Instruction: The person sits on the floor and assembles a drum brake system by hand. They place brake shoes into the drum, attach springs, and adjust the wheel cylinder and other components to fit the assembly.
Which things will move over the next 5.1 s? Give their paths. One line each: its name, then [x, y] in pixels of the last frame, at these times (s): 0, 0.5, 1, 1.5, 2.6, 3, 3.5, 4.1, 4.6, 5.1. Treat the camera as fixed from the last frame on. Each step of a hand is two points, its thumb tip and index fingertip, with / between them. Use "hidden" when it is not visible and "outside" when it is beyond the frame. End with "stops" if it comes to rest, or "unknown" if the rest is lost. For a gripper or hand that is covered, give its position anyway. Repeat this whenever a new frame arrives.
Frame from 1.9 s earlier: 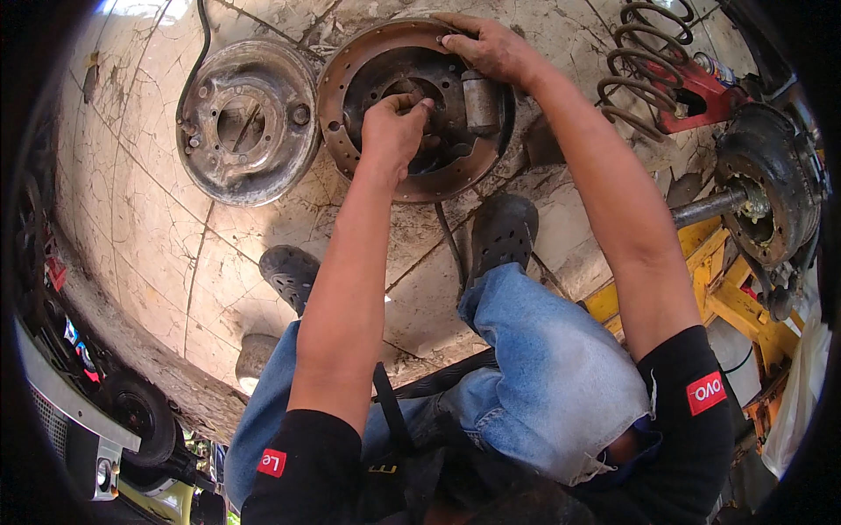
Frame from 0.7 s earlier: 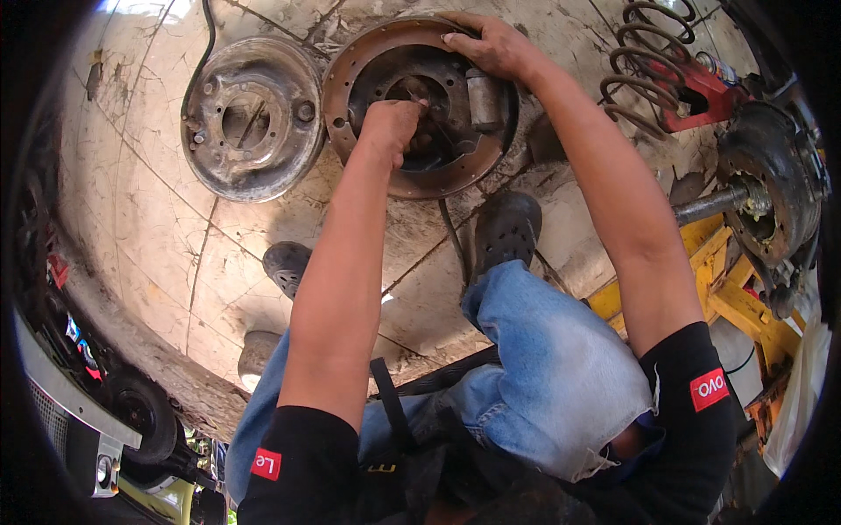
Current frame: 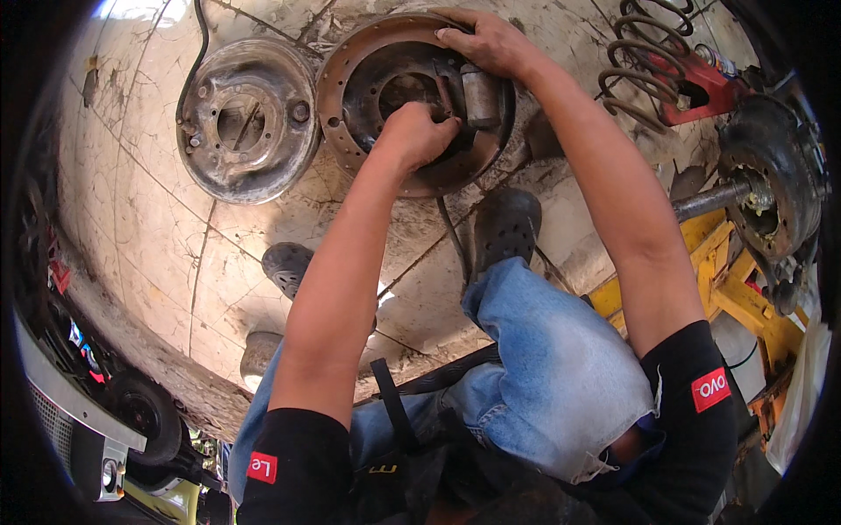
rusty drum brake assembly with shoes: [415, 105] [415, 106] [412, 109] [412, 109] [407, 118] [411, 116] [410, 118] [408, 120] [408, 118] [413, 113]
rusty brake adjuster strut with spring: [445, 97] [419, 122] [420, 128] [430, 107] [467, 59] [467, 59] [467, 59] [456, 62] [444, 63] hidden
left hand: [455, 124]/[440, 123] [432, 131]/[437, 146] [425, 126]/[434, 141] [281, 195]/[282, 197] [328, 176]/[325, 173] [320, 174]/[323, 173] [338, 169]/[343, 170] [361, 166]/[373, 171] [369, 167]/[370, 167] [371, 165]/[364, 170]
right hand: [440, 37]/[434, 12] [436, 36]/[429, 14] [445, 56]/[446, 32] [461, 135]/[465, 130] [488, 106]/[494, 106] [492, 103]/[493, 93] [479, 118]/[473, 109] [476, 128]/[461, 114] [444, 117]/[421, 109] [394, 84]/[370, 72]

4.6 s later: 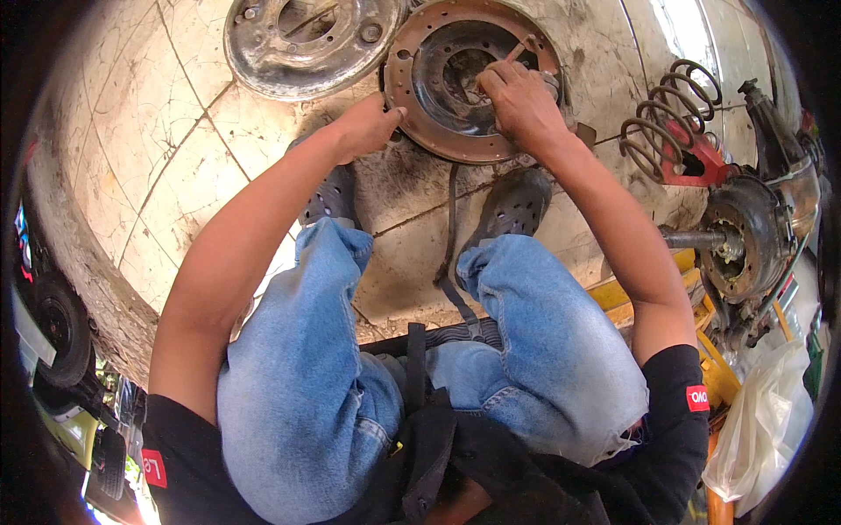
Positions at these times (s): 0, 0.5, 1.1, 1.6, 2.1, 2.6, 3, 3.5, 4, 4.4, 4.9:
rusty brake adjuster strut with spring: [514, 54] hidden hidden hidden hidden hidden [462, 56] [458, 53] hidden hidden hidden
left hand: [407, 110]/[400, 113] [406, 110]/[391, 115] [407, 112]/[389, 113] [406, 112]/[394, 113] [402, 118]/[395, 114] [401, 127]/[385, 127] [389, 55]/[370, 50] [407, 56]/[389, 45] stops
right hand: [498, 95]/[481, 79] [463, 50]/[447, 31] [477, 57]/[451, 33] [494, 52]/[487, 41] [488, 43]/[478, 32] [478, 45]/[467, 38] [478, 48]/[467, 37] [477, 54]/[461, 47] [473, 58]/[467, 55] [472, 61]/[466, 54] [471, 63]/[459, 51]

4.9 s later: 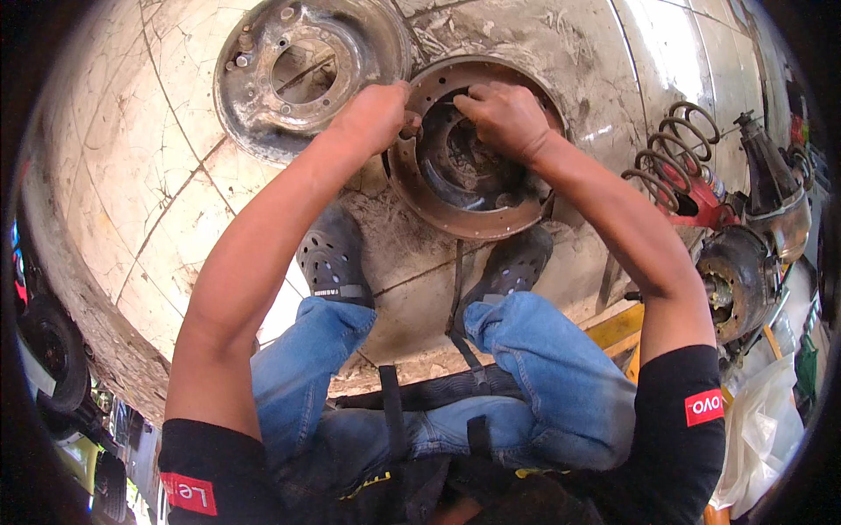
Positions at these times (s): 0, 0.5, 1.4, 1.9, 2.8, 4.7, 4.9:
rusty brake adjuster strut with spring: hidden [457, 106] [472, 126] hidden hidden [519, 117] [521, 121]
left hand: [415, 118]/[398, 104] [419, 125]/[397, 108] [419, 122]/[397, 103] [420, 123]/[398, 104] [420, 124]/[399, 109] [374, 146]/[362, 125] [365, 210]/[360, 181]
right hand: [479, 120]/[467, 108] [479, 120]/[457, 106] [494, 132]/[473, 121] [490, 129]/[466, 115] [477, 128]/[464, 116] [502, 162]/[481, 150] [500, 178]/[488, 158]

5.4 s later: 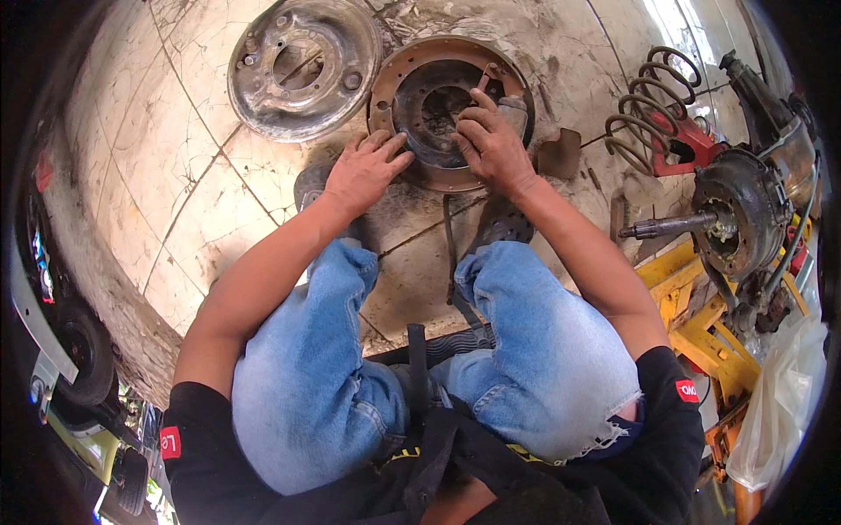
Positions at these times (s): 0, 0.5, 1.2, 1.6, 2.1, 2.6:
rusty brake adjuster strut with spring: [484, 83] [488, 83] [476, 78] [477, 78] [464, 72] [453, 49]
left hand: [387, 175]/[409, 151] [384, 172]/[408, 156] [413, 108]/[412, 114] [439, 107]/[434, 116] [415, 85]/[400, 71] [409, 61]/[401, 61]
right hand: [457, 138]/[459, 128] [464, 142]/[465, 132] [458, 119]/[440, 109] [453, 111]/[447, 96] [512, 136]/[553, 116] [507, 123]/[538, 95]

